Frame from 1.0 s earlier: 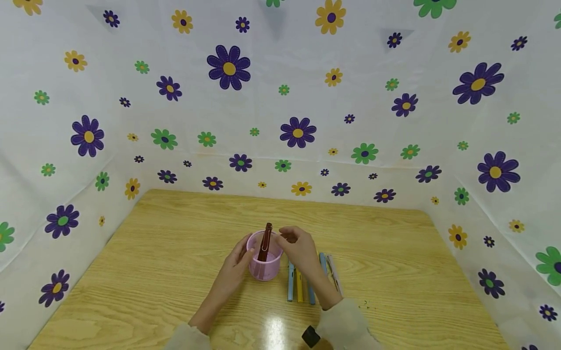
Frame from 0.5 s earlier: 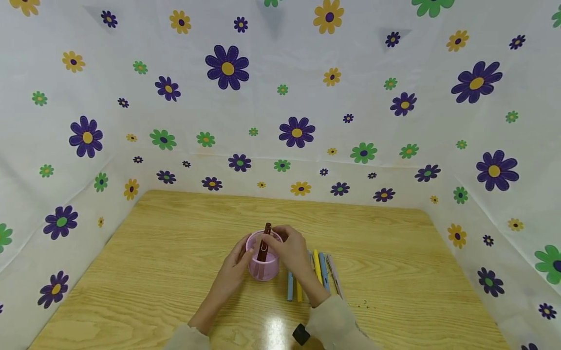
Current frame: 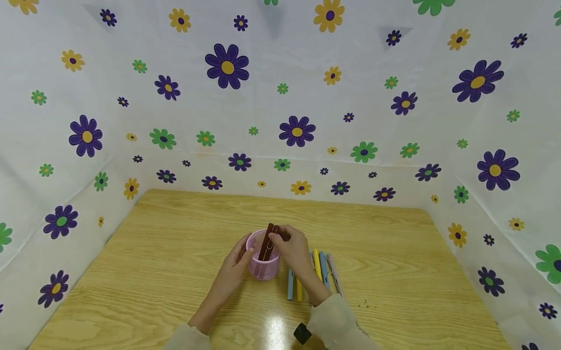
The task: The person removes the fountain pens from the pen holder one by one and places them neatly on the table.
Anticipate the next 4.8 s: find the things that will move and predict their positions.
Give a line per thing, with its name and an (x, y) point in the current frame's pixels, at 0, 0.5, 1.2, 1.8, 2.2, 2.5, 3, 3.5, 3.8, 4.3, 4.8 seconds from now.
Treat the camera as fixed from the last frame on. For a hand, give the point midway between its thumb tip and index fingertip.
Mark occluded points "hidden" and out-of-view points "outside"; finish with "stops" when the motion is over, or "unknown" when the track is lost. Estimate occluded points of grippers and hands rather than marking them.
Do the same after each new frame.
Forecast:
dark red fountain pen: (270, 245) (276, 239) (294, 226) (312, 222) (328, 226) (340, 231) (356, 235) (369, 243) (375, 247) (375, 257) (367, 266)
right hand: (273, 231) (281, 223) (306, 209) (324, 206) (339, 211) (351, 215) (366, 219) (377, 224) (382, 227) (381, 234) (369, 243)

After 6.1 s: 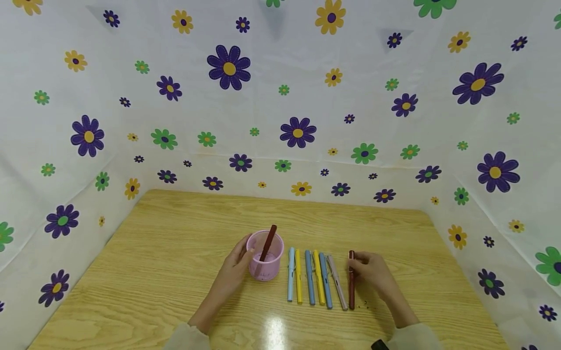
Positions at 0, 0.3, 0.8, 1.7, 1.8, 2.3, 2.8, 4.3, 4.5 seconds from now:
right hand: (348, 256) (345, 258) (343, 259) (342, 252) (341, 250) (328, 240) (307, 234) (271, 229) (274, 226)

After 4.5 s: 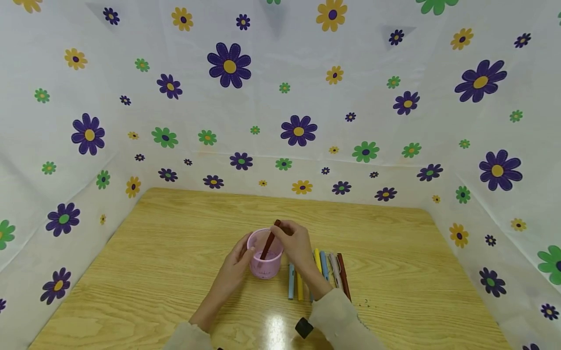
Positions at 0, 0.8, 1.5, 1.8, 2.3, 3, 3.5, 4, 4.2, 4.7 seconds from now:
dark red fountain pen: (270, 240) (290, 225) (325, 221) (345, 225) (366, 234) (387, 246) (385, 253) (376, 264) (373, 266) (365, 272)
right hand: (274, 225) (303, 210) (338, 209) (355, 211) (374, 219) (389, 226) (386, 231) (375, 241) (370, 244) (362, 250)

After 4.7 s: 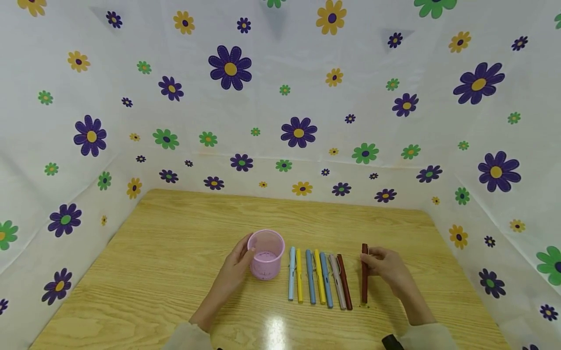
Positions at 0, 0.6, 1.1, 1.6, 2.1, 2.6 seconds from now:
dark red fountain pen: (365, 273) (360, 278) (357, 281) (356, 282) (354, 282) hidden
right hand: (362, 251) (357, 255) (352, 260) stops

